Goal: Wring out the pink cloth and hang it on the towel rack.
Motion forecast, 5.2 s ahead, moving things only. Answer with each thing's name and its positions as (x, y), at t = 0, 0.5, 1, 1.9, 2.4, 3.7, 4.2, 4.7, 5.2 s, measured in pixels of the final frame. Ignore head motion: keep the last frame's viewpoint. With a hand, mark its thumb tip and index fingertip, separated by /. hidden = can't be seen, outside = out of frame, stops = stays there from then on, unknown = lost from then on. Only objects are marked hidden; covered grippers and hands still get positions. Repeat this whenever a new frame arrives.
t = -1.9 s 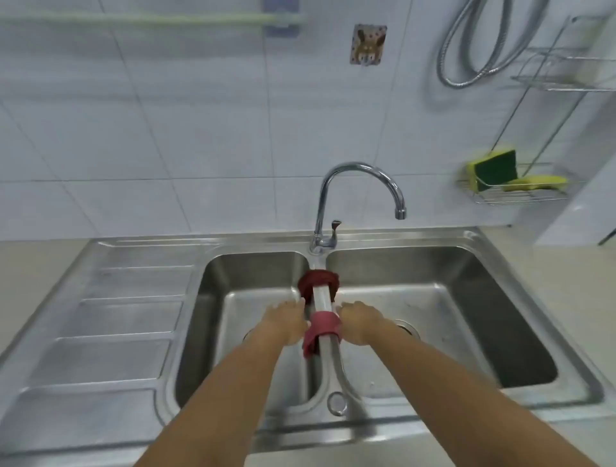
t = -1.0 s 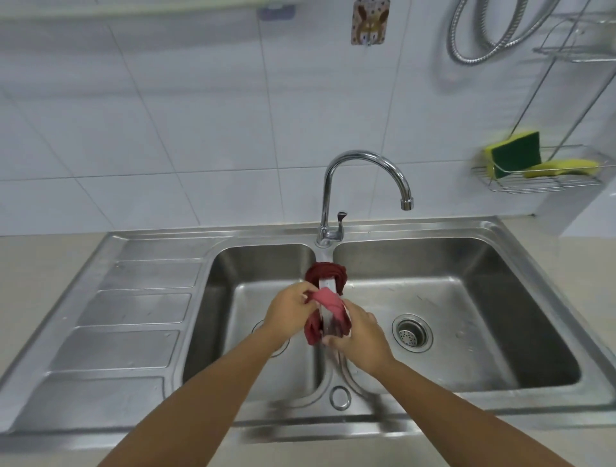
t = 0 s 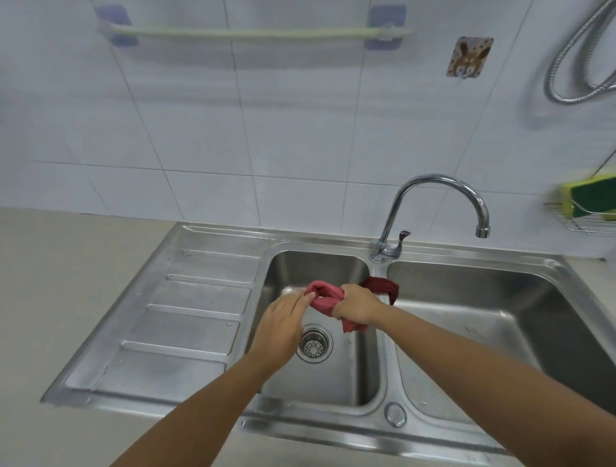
pink cloth: (326, 299) (329, 322) (325, 327) (327, 318) (329, 320) (331, 325) (332, 317) (339, 330) (332, 309)
left hand: (302, 330)/(309, 294) (323, 325)/(321, 315) (316, 333)/(305, 337) (318, 321)/(321, 306) (321, 321)/(312, 321) (318, 322)/(309, 326) (326, 328)/(319, 312) (327, 315)/(327, 318) (303, 280)/(306, 291)
right hand: (336, 313)/(335, 306) (338, 339)/(342, 340) (339, 326)/(341, 328) (327, 342)/(339, 334) (332, 321)/(341, 323) (336, 332)/(339, 319) (342, 310)/(342, 309) (346, 312)/(342, 319) (356, 283)/(353, 295)

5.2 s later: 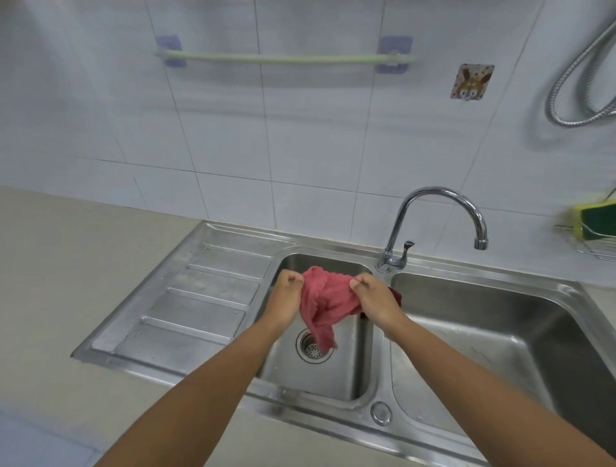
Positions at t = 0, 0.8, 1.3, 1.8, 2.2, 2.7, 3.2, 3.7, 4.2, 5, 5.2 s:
pink cloth: (326, 301) (274, 268) (232, 266) (177, 140) (198, 253) (143, 75) (197, 207) (198, 177) (204, 141) (236, 98) (236, 99)
left hand: (302, 273)/(305, 284) (234, 235)/(238, 244) (180, 227)/(181, 230) (86, 114)/(94, 77) (119, 198)/(148, 200) (23, 79)/(32, 38) (107, 159)/(133, 149) (104, 133)/(129, 135) (122, 72)/(126, 76) (187, 50)/(188, 41) (192, 51)/(191, 41)
right hand: (351, 280)/(347, 292) (333, 231)/(328, 229) (288, 242)/(292, 241) (259, 106)/(242, 76) (263, 192)/(253, 200) (238, 65)/(217, 31) (262, 163)/(246, 163) (258, 138)/(249, 136) (266, 72)/(265, 68) (273, 49)/(281, 45) (272, 54)/(283, 60)

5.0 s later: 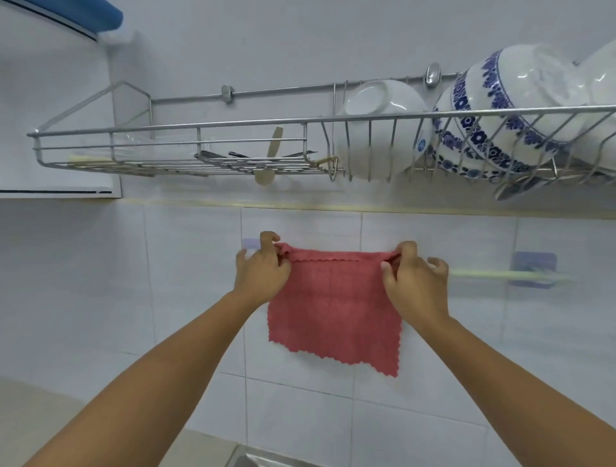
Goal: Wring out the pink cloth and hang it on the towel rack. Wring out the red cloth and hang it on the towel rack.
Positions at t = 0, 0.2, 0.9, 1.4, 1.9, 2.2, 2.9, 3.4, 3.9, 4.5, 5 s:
pink cloth: (336, 308) (333, 309) (337, 305) (347, 303) (340, 296) (338, 295) (338, 294) (326, 290) (325, 290) (306, 277) (306, 277)
left hand: (282, 256)/(281, 246) (288, 257)/(285, 245) (301, 251)/(286, 263) (292, 265)/(292, 260) (284, 258)/(286, 259) (283, 255)/(285, 262) (282, 271)/(271, 250) (274, 271)/(262, 245) (275, 275)/(265, 247) (327, 375)/(319, 343) outside
right hand: (388, 260)/(397, 256) (384, 264)/(391, 266) (389, 257)/(401, 276) (398, 256)/(410, 270) (391, 269)/(405, 268) (400, 263)/(403, 268) (398, 272)/(395, 267) (387, 272)/(386, 262) (371, 279)/(380, 257) (451, 407)/(452, 374) outside

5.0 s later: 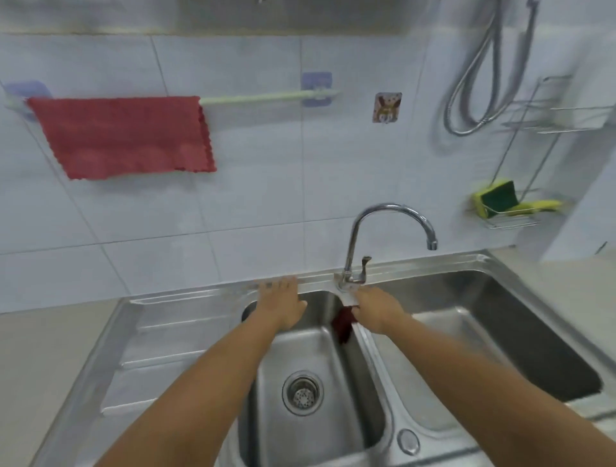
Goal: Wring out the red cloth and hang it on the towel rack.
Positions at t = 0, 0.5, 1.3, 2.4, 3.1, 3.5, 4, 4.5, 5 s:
dark red cloth: (345, 320) (360, 313) (365, 322) (294, 319) (290, 337) (295, 357) (293, 356) (297, 360) (290, 346)
left hand: (305, 299)/(293, 273) (353, 326)/(344, 303) (357, 321)/(355, 319) (283, 315)/(284, 309) (274, 378)/(270, 332) (271, 364)/(274, 349) (289, 360)/(276, 367) (295, 366)/(284, 382) (280, 359)/(269, 339)
right hand: (358, 308)/(352, 292) (376, 321)/(371, 315) (372, 323)/(368, 321) (295, 338)/(295, 329) (296, 356)/(295, 350) (304, 385)/(298, 374) (302, 347)/(301, 348) (304, 352)/(310, 352) (305, 365)/(308, 357)

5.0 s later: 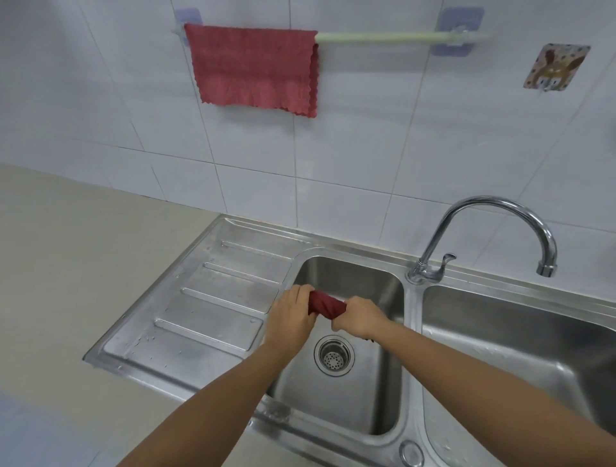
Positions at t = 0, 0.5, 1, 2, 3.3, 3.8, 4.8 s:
dark red cloth: (328, 306) (330, 314) (334, 321) (328, 324) (329, 290) (331, 294) (315, 315)
left hand: (314, 313)/(312, 291) (322, 314)/(325, 302) (327, 324)/(317, 322) (322, 330)/(307, 334) (319, 278)/(321, 282) (311, 272)/(315, 274) (324, 242)/(310, 239)
right hand: (335, 329)/(341, 324) (332, 341)/(340, 334) (341, 318)/(349, 323) (343, 324)/(353, 327) (351, 269)/(342, 271) (350, 275)/(343, 278) (322, 302)/(334, 296)

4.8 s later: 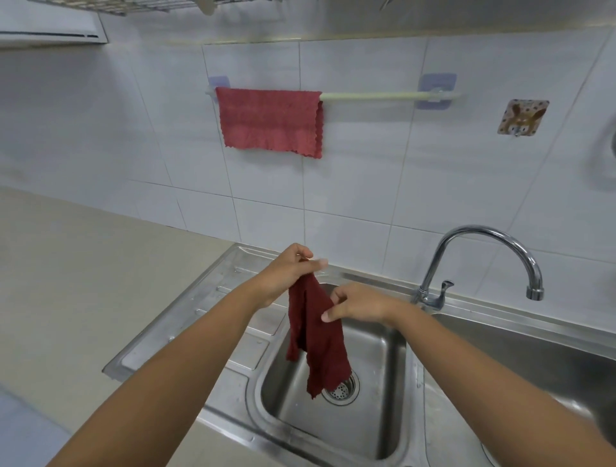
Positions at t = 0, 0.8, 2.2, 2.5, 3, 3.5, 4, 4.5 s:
dark red cloth: (316, 329) (322, 319) (230, 253) (238, 270) (228, 210) (228, 242) (229, 241) (246, 247)
left hand: (324, 262)/(312, 260) (263, 262)/(278, 258) (153, 233)/(164, 240) (153, 220)/(169, 223) (154, 226)/(173, 232) (151, 198)/(168, 197) (155, 192)/(173, 188) (182, 190)/(189, 191)
right hand: (323, 318)/(333, 312) (347, 311)/(355, 298) (300, 232)/(294, 241) (291, 232)/(282, 236) (299, 226)/(293, 232) (300, 210)/(285, 207) (305, 204)/(292, 198) (299, 216)/(303, 216)

